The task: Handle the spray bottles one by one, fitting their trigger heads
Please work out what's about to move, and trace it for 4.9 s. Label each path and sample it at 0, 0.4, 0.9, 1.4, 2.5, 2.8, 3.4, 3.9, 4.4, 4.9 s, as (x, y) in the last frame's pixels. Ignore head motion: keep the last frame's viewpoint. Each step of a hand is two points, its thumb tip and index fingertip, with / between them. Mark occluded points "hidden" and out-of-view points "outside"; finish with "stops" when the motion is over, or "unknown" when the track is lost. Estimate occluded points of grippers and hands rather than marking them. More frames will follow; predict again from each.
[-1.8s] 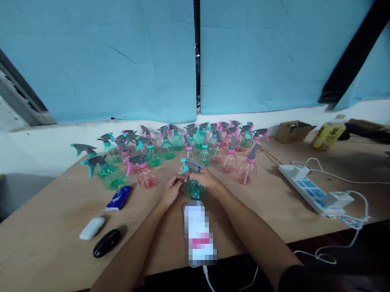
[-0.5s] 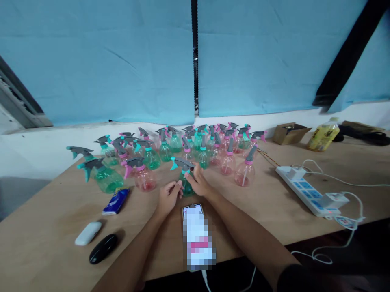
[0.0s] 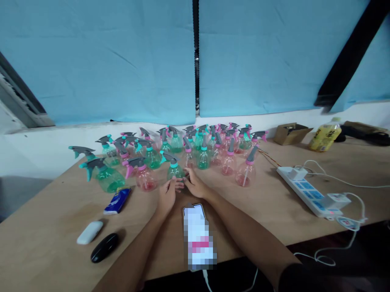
green spray bottle: (175, 171) (167, 165) stops
pink spray bottle: (188, 156) (188, 156) (188, 156) (188, 156) (188, 165) (187, 169) (196, 173) (196, 176) (194, 180) (194, 179)
left hand: (176, 177)/(182, 181) (172, 176)/(177, 174) (175, 177)/(177, 174) (177, 179)/(178, 174) (178, 179)/(179, 174) (178, 178)/(179, 173) (182, 180)/(185, 182) stops

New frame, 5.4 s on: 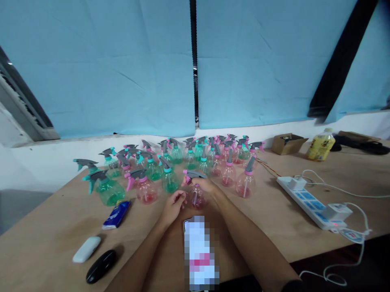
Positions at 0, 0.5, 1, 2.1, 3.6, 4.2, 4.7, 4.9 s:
pink spray bottle: (196, 191) (196, 191) (195, 190) (187, 173) stops
green spray bottle: (204, 164) (204, 164) (204, 164) (204, 164) (205, 178) (199, 194) stops
left hand: (186, 194)/(187, 197) (186, 194)/(187, 196) (187, 194)/(187, 193) (187, 195)/(186, 187) (188, 196)/(188, 188) (188, 196)/(190, 194) stops
right hand: (192, 184)/(186, 184) (192, 182)/(184, 182) (190, 179)/(184, 177) (190, 183)/(192, 168) (202, 170)/(208, 164) (194, 184)/(187, 183) stops

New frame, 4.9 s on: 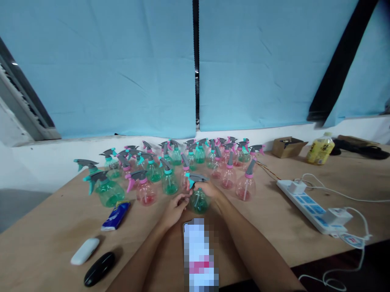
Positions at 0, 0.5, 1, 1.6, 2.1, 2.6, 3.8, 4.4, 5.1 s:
green spray bottle: (199, 196) (198, 195) (198, 195) (198, 194) (206, 179) (207, 174) (197, 168) stops
right hand: (195, 187)/(189, 187) (195, 188)/(189, 187) (194, 188)/(186, 185) (193, 185)/(188, 184) (204, 176)/(209, 167) (205, 172)/(208, 166) (209, 173)/(213, 162) (211, 171)/(214, 159) (209, 167)/(210, 158)

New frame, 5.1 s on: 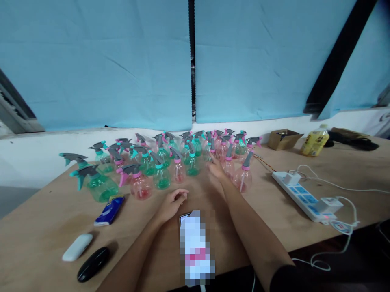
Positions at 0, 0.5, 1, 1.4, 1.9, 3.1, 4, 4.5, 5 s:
pink spray bottle: (212, 157) (210, 161) (210, 160) (210, 160) (207, 164) (197, 188) stops
right hand: (205, 160)/(206, 151) (203, 165)/(204, 156) (205, 166)/(204, 158) (205, 166)/(204, 155) (202, 165)/(203, 160) (195, 181)/(188, 182) (193, 181)/(186, 181) stops

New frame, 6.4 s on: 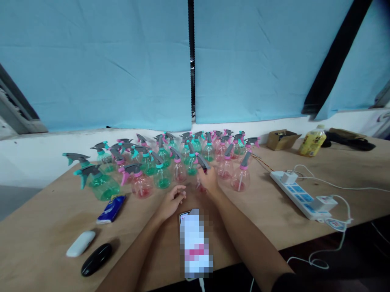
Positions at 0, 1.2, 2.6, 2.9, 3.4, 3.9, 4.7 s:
pink spray bottle: (202, 174) (209, 162) stops
pink spray bottle: (225, 165) (225, 165) hidden (225, 163) (219, 165) (206, 171) (200, 185)
right hand: (199, 168)/(198, 163) (208, 171)/(211, 159) unknown

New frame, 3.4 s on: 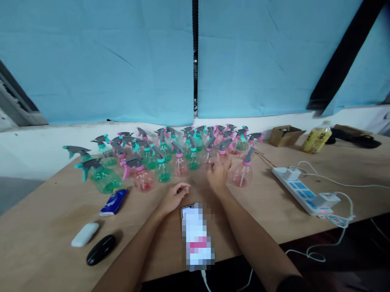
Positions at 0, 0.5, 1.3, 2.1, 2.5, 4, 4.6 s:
pink spray bottle: (222, 160) (208, 166) (202, 179) (199, 184) (199, 184) (212, 173) (223, 164)
right hand: (213, 165)/(216, 153) (201, 169)/(202, 159) (196, 168)/(192, 164) (195, 177)/(189, 177) (195, 177)/(188, 176) (208, 164)/(208, 164) (218, 163)/(227, 154)

